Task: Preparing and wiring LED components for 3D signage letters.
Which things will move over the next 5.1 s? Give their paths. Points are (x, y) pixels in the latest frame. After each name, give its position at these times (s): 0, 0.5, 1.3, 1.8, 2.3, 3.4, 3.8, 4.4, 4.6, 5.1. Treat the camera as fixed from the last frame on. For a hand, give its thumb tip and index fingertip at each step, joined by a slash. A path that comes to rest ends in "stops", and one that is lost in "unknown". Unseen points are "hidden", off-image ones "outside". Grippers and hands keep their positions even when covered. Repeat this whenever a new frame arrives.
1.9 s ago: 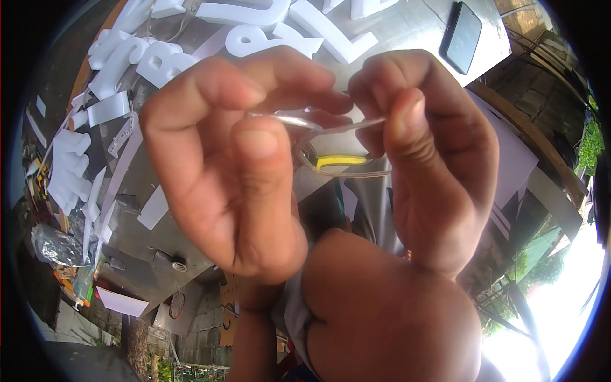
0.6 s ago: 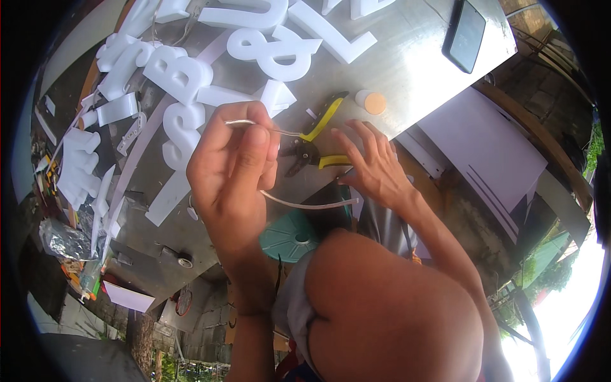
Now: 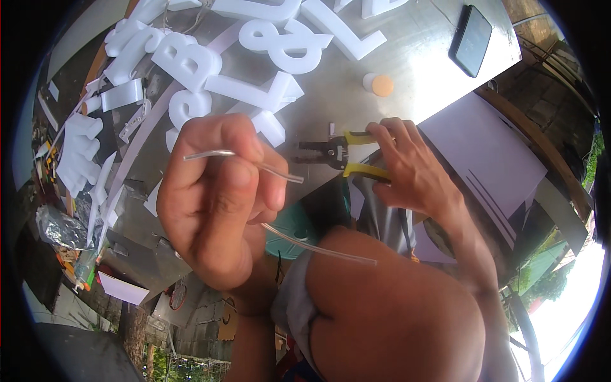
clear two-core wire: (272, 172) (396, 138) (381, 250) (384, 246) (394, 255) (423, 215) (441, 223) (419, 234) (418, 233) (439, 208)
yellow-handled wire stripper: (342, 154) (512, 186) (453, 180) (464, 178) (486, 174) (513, 137) (479, 158) (505, 130) (514, 135) (499, 157)
left hand: (231, 151)/(249, 142) (350, 128)/(357, 110) (358, 156)/(366, 129) (370, 149)/(378, 123) (380, 144)/(379, 94) (407, 119)/(407, 96) (420, 124)/(426, 121) (422, 176)/(409, 172) (418, 169)/(415, 167) (407, 187)/(403, 153)
right hand: (389, 171)/(375, 132) (403, 196)/(424, 135) (408, 184)/(438, 138) (412, 183)/(442, 139) (419, 184)/(448, 138) (419, 179)/(436, 150) (405, 200)/(414, 173) (440, 182)/(445, 150) (445, 197)/(461, 148) (454, 203)/(473, 153)

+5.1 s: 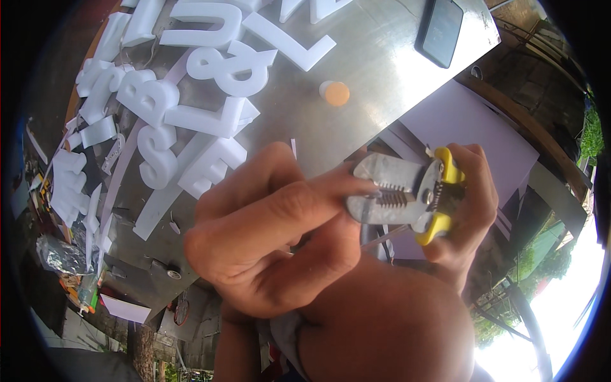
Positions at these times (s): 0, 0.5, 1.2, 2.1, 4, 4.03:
clear two-core wire: (374, 241) (385, 236) (414, 233) (334, 237) (138, 144) (136, 145)
yellow-handled wire stripper: (425, 195) (427, 191) (430, 201) (366, 140) (328, 112) (328, 112)
left hand: (332, 222)/(330, 181) (348, 192)/(343, 182) (380, 202)/(387, 184) (307, 175)/(338, 135) (131, 180)/(137, 154) (129, 180)/(136, 155)
right hand: (418, 217)/(439, 158) (429, 212)/(449, 160) (420, 223)/(442, 191) (371, 171)/(387, 144) (141, 129)/(144, 102) (136, 129)/(141, 103)

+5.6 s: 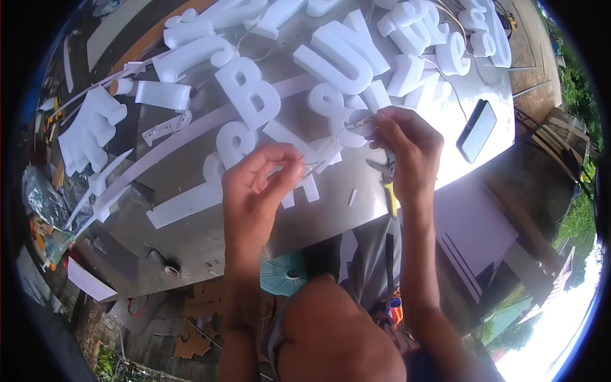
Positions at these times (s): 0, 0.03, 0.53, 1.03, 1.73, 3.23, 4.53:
clear two-core wire: (313, 164) (325, 159) (384, 150) (393, 147) (406, 127) (421, 134) (408, 134)
small white disc with LED strip and leads: (361, 123) (370, 122) (404, 117) (414, 123) (411, 145) (419, 146) (420, 146)
left hand: (293, 161)/(298, 159) (305, 157)/(309, 154) (371, 139)/(372, 135) (377, 133)/(374, 121) (389, 141)/(383, 124) (406, 144)/(399, 128) (410, 139)/(409, 130)
right hand: (385, 116)/(377, 113) (391, 116)/(384, 113) (421, 113)/(415, 114) (430, 119)/(422, 118) (427, 137)/(419, 139) (436, 148)/(432, 143) (427, 147)/(425, 141)

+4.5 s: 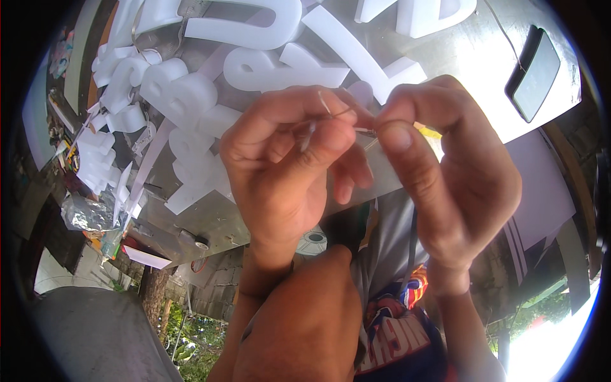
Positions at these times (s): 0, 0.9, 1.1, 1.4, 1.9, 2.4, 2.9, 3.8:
clear two-core wire: (329, 117) (367, 196) (378, 192) (384, 193) (399, 154) (329, 185) (341, 178) (345, 174)
small white disc with LED strip and leads: (367, 137) (358, 111) (379, 118) (405, 124) (395, 128) (397, 113) (412, 127) (406, 183)
left hand: (330, 130)/(338, 104) (371, 165)/(358, 146) (383, 166)/(372, 153) (397, 182)/(393, 141) (354, 172)/(376, 116) (345, 205)/(402, 155) (366, 164)/(393, 117) (360, 191)/(350, 144)
right hand: (388, 134)/(390, 116) (410, 231)/(382, 160) (406, 197)/(403, 154) (429, 170)/(433, 147) (423, 161)/(425, 120) (414, 150)/(423, 147) (417, 163)/(434, 160) (425, 198)/(387, 129)

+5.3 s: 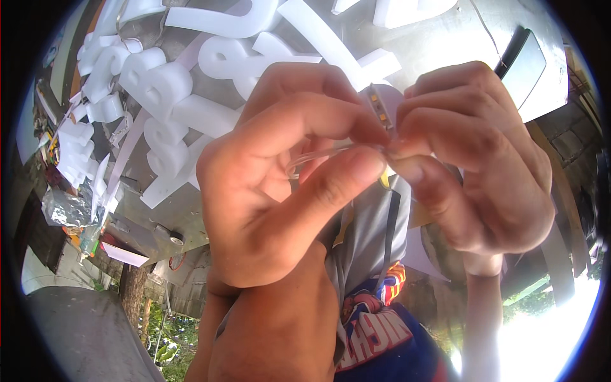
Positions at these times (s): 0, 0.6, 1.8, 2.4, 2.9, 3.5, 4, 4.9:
clear two-core wire: (320, 154) (334, 167) (371, 217) (375, 216) (368, 219) (379, 216) (381, 223) (383, 216)
small white disc with LED strip and leads: (381, 108) (384, 109) (408, 213) (407, 219) (402, 216) (412, 185) (402, 216) (418, 187)
left hand: (357, 166)/(364, 128) (374, 180)/(379, 139) (409, 244)/(419, 216) (403, 249)/(419, 229) (402, 249)/(417, 224) (397, 241)/(409, 218) (409, 254)/(431, 227) (409, 247)/(425, 217)
right hand: (388, 157)/(403, 126) (406, 158)/(414, 129) (436, 249)/(452, 228) (468, 281)/(465, 221) (439, 238)/(452, 226) (458, 239)/(439, 236) (435, 230)/(446, 234) (433, 238)/(446, 211)

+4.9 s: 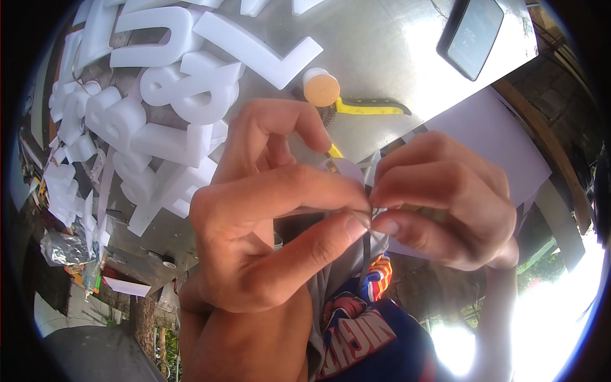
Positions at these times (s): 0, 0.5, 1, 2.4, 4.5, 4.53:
clear two-core wire: (305, 210) (310, 210) (338, 157) (348, 231) (326, 204) (383, 222)
small white disc with LED strip and leads: (341, 172) (359, 182) (353, 171) (360, 179) (383, 179) (381, 175)
left hand: (343, 240)/(357, 203) (352, 258)/(367, 224) (362, 242)/(366, 208) (350, 237)/(350, 204) (365, 239)/(379, 204) (366, 236)/(377, 202)
right hand: (372, 226)/(383, 192) (395, 236)/(412, 220) (384, 245)/(398, 209) (386, 225)/(387, 200) (396, 218)/(417, 193) (398, 221)/(418, 191)

